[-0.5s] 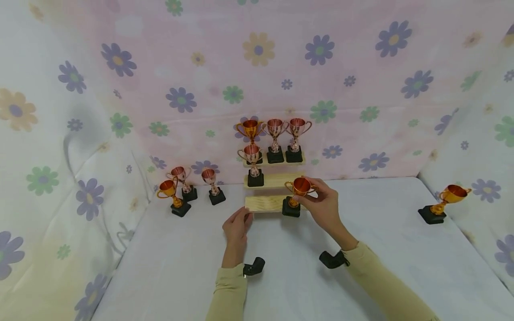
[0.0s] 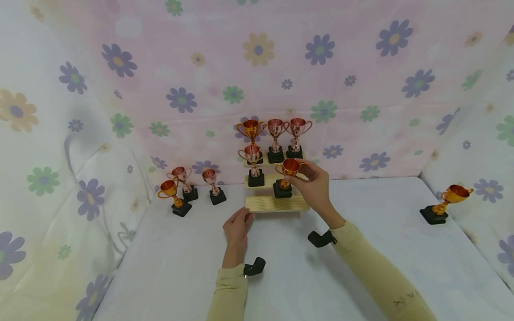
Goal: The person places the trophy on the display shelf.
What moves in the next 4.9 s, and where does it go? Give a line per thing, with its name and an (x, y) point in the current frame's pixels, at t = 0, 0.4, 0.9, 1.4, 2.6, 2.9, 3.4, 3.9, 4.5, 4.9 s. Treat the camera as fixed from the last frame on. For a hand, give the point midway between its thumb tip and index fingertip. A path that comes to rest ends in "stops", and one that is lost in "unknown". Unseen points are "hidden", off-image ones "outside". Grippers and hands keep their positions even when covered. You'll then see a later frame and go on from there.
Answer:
gold trophy with black base: (287, 178) (283, 169) (279, 166) stops
gold trophy with black base: (445, 204) (445, 204) (445, 204) (445, 204) (445, 204) (445, 204) (442, 198) (432, 193) (390, 186) (361, 183)
right hand: (285, 169) (280, 159) (273, 154) (271, 155) (446, 192) (459, 197) (440, 184) (434, 179) (396, 172) (367, 167)

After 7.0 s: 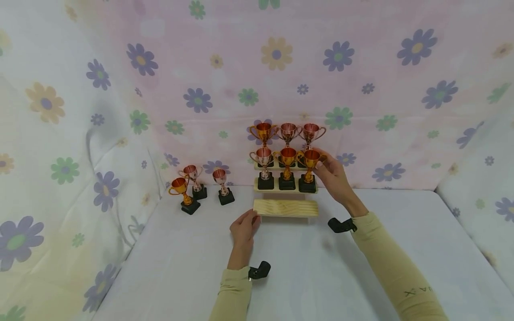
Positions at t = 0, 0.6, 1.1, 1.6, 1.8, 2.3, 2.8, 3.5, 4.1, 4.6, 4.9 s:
gold trophy with black base: (185, 196) (185, 196) (185, 196) (185, 196) (185, 196) (186, 197) (178, 200) (248, 214) (297, 201) (306, 195) (308, 194)
left hand: (250, 210) (250, 210) (237, 212) (174, 198) (170, 192) (175, 185) (169, 188) (240, 203) (294, 193) (305, 184) (306, 183)
right hand: (309, 155) (320, 170) (314, 212) stops

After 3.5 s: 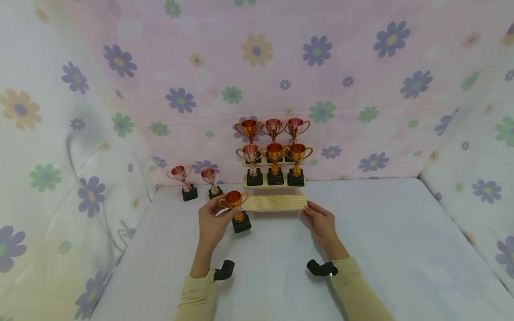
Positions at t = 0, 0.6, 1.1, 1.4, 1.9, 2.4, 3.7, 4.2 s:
gold trophy with black base: (238, 211) (285, 196) (295, 190) stops
left hand: (229, 201) (281, 188) (292, 179) (293, 177) (292, 181) (282, 201) (204, 173) (204, 178)

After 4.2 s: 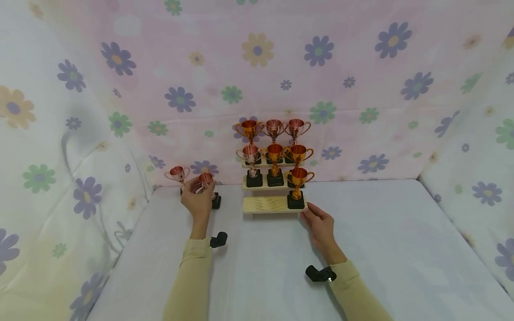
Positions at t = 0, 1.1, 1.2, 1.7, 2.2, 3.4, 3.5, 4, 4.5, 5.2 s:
rose-gold trophy with black base: (210, 191) (261, 196) (267, 196) (275, 192) stops
rose-gold trophy with black base: (181, 183) (181, 183) (181, 183) (181, 183) (181, 183) (181, 183) (181, 183) (181, 183) (184, 183) (200, 190)
left hand: (203, 178) (251, 185) (258, 185) (270, 181) (270, 179) (219, 195) (208, 197) (166, 182) (172, 171) (190, 177)

